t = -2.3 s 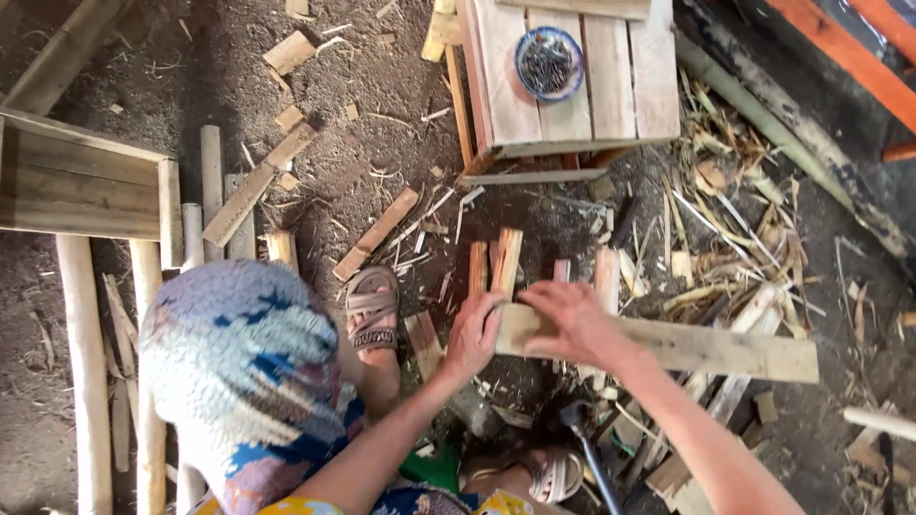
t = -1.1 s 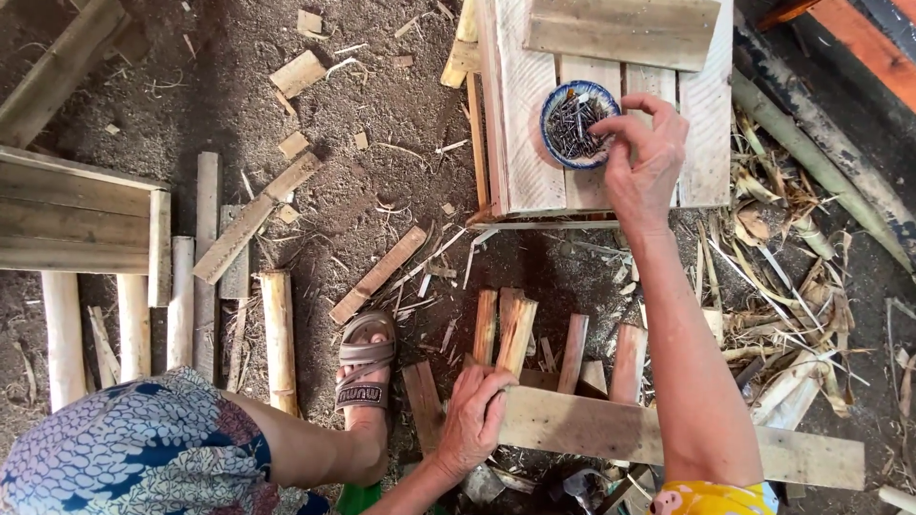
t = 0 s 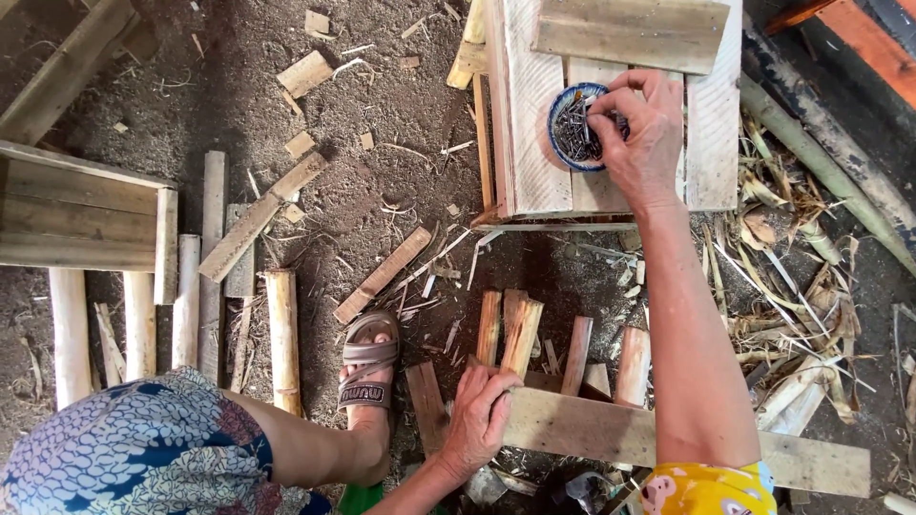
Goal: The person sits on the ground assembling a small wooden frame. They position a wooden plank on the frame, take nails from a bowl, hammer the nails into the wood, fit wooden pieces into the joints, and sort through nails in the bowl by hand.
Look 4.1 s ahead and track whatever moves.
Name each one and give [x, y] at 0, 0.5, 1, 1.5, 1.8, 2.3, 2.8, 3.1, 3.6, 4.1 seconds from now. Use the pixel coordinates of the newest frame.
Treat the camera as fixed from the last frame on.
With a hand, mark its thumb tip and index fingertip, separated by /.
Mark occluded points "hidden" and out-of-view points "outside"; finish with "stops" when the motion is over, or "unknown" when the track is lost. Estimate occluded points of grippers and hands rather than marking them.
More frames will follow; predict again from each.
blue-rimmed bowl of nails: [585, 127] [585, 127] [585, 127] [585, 127] [592, 131] [660, 253] outside outside outside outside
long flat wooden plank: [681, 442] [677, 437] [674, 424] [677, 438] [675, 444] [684, 424] [689, 429] [686, 433] [711, 475] [711, 475]
left hand: [508, 398]/[519, 386] [504, 393]/[516, 387] [502, 392]/[517, 382] [501, 396]/[517, 388] [503, 397]/[519, 390] [510, 392]/[523, 377] [521, 412]/[539, 396] [528, 430]/[540, 412] outside outside
right hand: [594, 113]/[596, 116] [628, 144]/[634, 107] [644, 282]/[643, 290] [630, 145]/[636, 143] [624, 130]/[646, 125] [690, 274]/[685, 259] outside outside outside outside

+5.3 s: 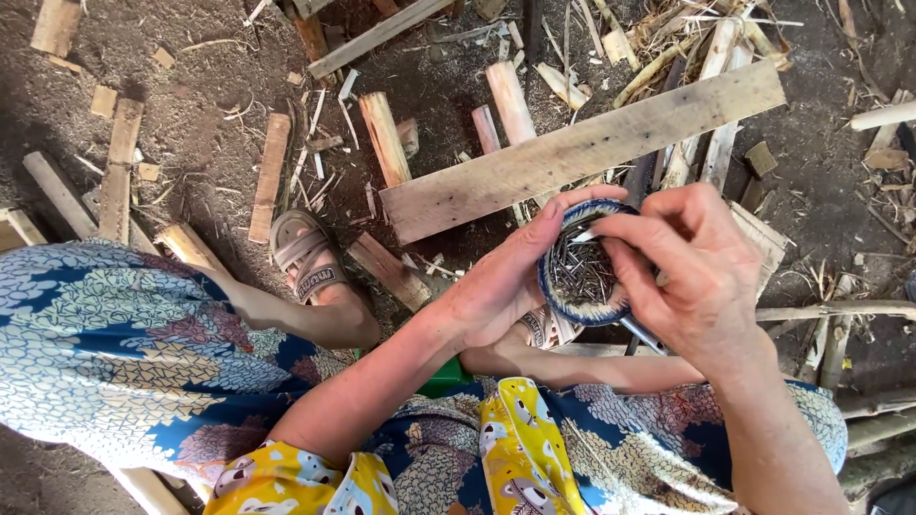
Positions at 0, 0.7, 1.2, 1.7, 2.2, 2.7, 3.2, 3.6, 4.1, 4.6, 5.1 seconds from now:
left hand: [560, 207]/[617, 193] [562, 207]/[615, 196] [554, 198]/[612, 193] [558, 206]/[611, 195] [560, 209]/[612, 193] [563, 213]/[615, 195] [564, 207]/[620, 195] [565, 212]/[618, 197] [574, 226]/[626, 205] [562, 210]/[616, 197] [557, 203]/[616, 195]
right hand: [616, 244]/[601, 223] [617, 258]/[614, 244] [642, 255]/[643, 242] [637, 256]/[599, 259] [642, 249]/[595, 253] [648, 253]/[603, 254] [625, 263]/[594, 252] [658, 255]/[619, 235] [588, 221]/[589, 216] [647, 238]/[653, 213] [648, 235]/[655, 221]

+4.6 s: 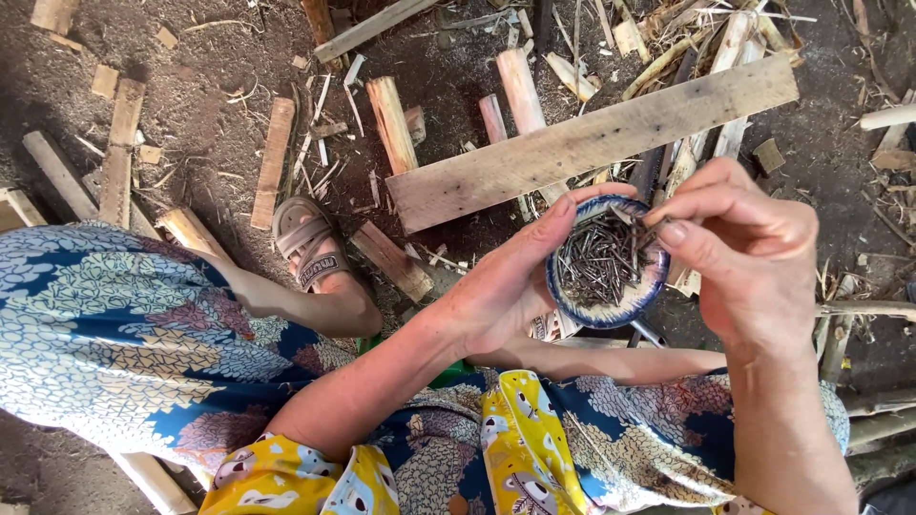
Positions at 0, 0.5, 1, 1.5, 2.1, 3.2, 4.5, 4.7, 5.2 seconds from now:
blue-rimmed bowl of nails: [607, 263] [610, 261] [612, 264] [608, 259] [612, 265] [614, 270] [617, 271] stops
left hand: [571, 205]/[627, 192] [566, 197]/[627, 190] [561, 190]/[627, 192] [557, 189]/[623, 188] [574, 205]/[628, 191] [581, 217]/[633, 196] stops
right hand: [658, 235]/[665, 210] [659, 232]/[667, 218] [654, 231]/[662, 215] [654, 235]/[660, 218] [633, 260]/[643, 216] [619, 268]/[624, 245] [644, 272]/[632, 235] [628, 312]/[624, 239] [637, 268]/[636, 238]

